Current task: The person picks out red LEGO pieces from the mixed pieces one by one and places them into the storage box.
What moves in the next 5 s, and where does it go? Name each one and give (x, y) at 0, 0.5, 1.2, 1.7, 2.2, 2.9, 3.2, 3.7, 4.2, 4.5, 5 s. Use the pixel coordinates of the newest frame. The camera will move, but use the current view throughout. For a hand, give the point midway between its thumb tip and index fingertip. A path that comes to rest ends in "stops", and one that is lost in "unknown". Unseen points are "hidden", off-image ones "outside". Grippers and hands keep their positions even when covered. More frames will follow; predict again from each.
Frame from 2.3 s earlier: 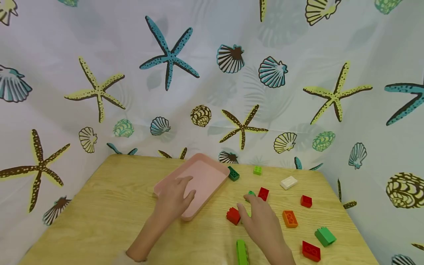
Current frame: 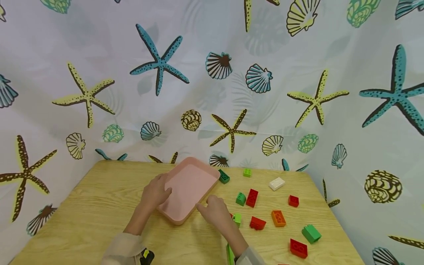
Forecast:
left hand: (172, 179) (167, 180) (164, 181) (161, 184) (159, 183) (159, 180) (160, 179) (160, 180) (159, 183) (158, 183) (157, 186)

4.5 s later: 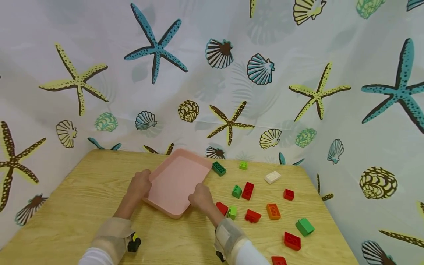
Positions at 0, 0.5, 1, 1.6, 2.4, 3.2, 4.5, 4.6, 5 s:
pink plastic tray: (176, 183) (177, 184) (181, 187) (183, 190) (183, 195) (183, 202) (183, 206) stops
left hand: (154, 175) (153, 178) (155, 185) (156, 190) (155, 197) (157, 208) stops
right hand: (195, 193) (200, 194) (204, 194) (209, 197) (209, 202) (211, 207) stops

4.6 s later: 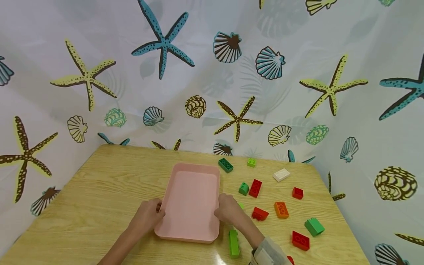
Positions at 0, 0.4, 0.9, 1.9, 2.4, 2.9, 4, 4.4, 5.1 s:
red square LEGO brick: (226, 210) (226, 210) (226, 210) (226, 210) (224, 203) (223, 200) (217, 193) (212, 195) (204, 199)
right hand: (219, 206) (218, 207) (222, 204) (224, 198) (225, 200) (224, 197) (217, 189) (212, 190) (204, 195)

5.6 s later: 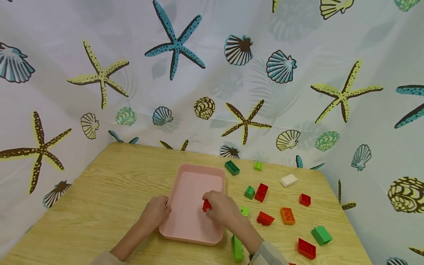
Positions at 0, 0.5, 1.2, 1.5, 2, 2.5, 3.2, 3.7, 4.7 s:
right hand: (206, 202) (205, 206) (204, 208) (204, 208) (204, 208) (202, 207) (212, 202) (218, 202) (234, 204)

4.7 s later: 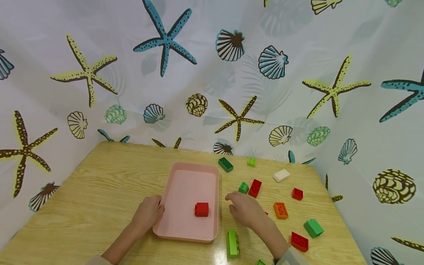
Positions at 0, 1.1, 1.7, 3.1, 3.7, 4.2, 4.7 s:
red sloped LEGO brick: (266, 213) (266, 213) (266, 213) (266, 213) (255, 213) stops
right hand: (228, 201) (244, 203) (248, 204) (250, 208) (252, 210) (253, 211) (252, 208)

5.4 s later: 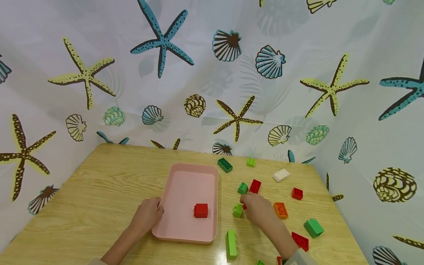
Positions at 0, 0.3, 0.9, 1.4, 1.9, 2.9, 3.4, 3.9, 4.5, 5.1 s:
red sloped LEGO brick: (245, 207) (240, 206) (230, 206) (221, 211) (211, 216) (202, 221) (201, 225) (200, 227) (200, 229) (199, 231)
right hand: (244, 203) (239, 202) (229, 203) (220, 206) (211, 212) (202, 217) (200, 220) (199, 223) stops

